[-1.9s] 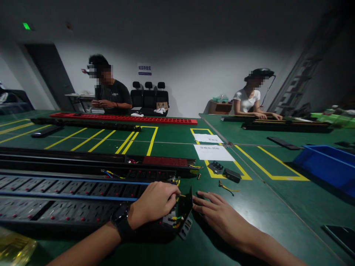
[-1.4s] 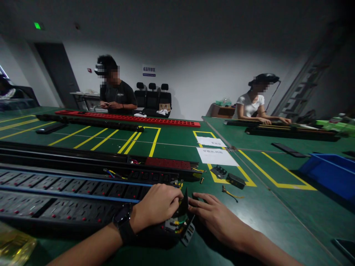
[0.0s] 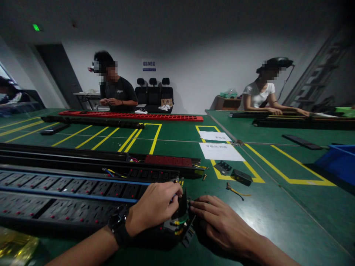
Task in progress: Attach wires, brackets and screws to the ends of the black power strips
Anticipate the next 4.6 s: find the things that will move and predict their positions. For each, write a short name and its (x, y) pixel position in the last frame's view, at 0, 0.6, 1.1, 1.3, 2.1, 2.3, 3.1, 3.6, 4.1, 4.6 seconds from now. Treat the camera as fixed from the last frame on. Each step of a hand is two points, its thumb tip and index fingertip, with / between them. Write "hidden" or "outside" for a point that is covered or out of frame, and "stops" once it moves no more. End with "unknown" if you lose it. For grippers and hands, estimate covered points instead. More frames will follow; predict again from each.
left hand: (174, 198)/(180, 199) (173, 198)/(180, 201) (174, 199)/(182, 202) (174, 198)/(181, 200) (173, 198)/(180, 201) (174, 197)/(180, 200) (179, 197)/(181, 197) (178, 195)/(181, 193) (174, 192)/(178, 188) (171, 190)/(173, 186)
right hand: (205, 222)/(187, 211) (210, 224)/(184, 210) (203, 220)/(180, 206) (207, 222)/(183, 208) (199, 219)/(183, 208) (200, 219)/(187, 211) (204, 213)/(194, 210) (203, 214)/(193, 211) (201, 214)/(193, 208) (203, 212)/(193, 210)

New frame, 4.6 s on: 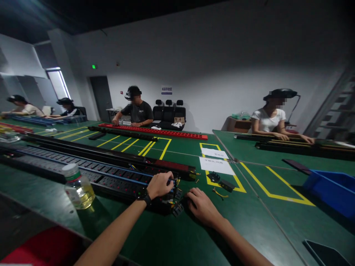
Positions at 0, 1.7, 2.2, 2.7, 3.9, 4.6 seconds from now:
left hand: (171, 182)/(173, 180) (170, 180)/(172, 180) (170, 180)/(172, 180) (172, 180)/(173, 180) (183, 174)/(184, 174) (178, 171)/(180, 173)

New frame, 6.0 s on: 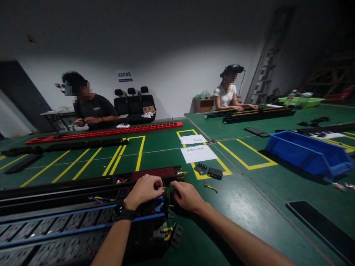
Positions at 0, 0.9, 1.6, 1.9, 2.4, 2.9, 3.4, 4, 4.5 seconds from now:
left hand: (160, 189)/(161, 191) (162, 188)/(163, 191) (162, 188)/(163, 189) (163, 188)/(163, 190) (165, 188)/(165, 189) (166, 189)/(166, 189) (166, 188)/(165, 188) stops

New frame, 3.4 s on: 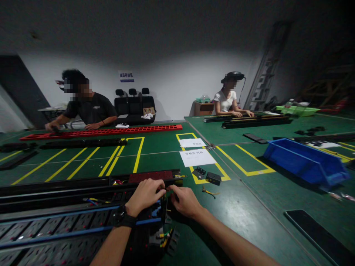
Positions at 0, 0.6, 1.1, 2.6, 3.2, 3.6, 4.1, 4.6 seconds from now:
right hand: (173, 196)/(167, 190) (173, 196)/(170, 192) (173, 196)/(171, 195) stops

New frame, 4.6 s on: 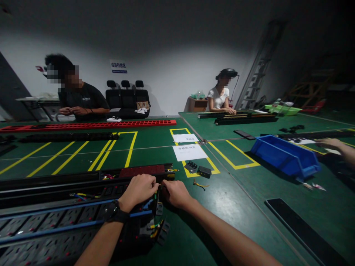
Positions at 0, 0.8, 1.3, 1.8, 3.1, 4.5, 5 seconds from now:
black plastic end cap: (204, 172) (204, 172) (204, 172) (204, 170) (166, 181) (158, 187) (157, 188)
right hand: (165, 190)/(164, 189) (165, 190)/(163, 189) (205, 161)/(206, 163) (201, 167)/(202, 166) (175, 186)/(172, 183) (166, 199)/(157, 183) (170, 198)/(158, 184)

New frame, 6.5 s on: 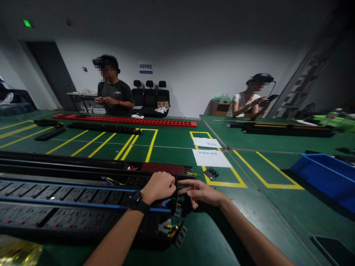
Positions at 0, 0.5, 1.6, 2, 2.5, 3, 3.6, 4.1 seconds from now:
right hand: (188, 195)/(177, 184) (188, 196)/(177, 184) (187, 195)/(177, 184) (187, 194)/(177, 184) (187, 194)/(177, 183) (197, 196)/(188, 187) (215, 194)/(211, 195) (221, 186)/(220, 188)

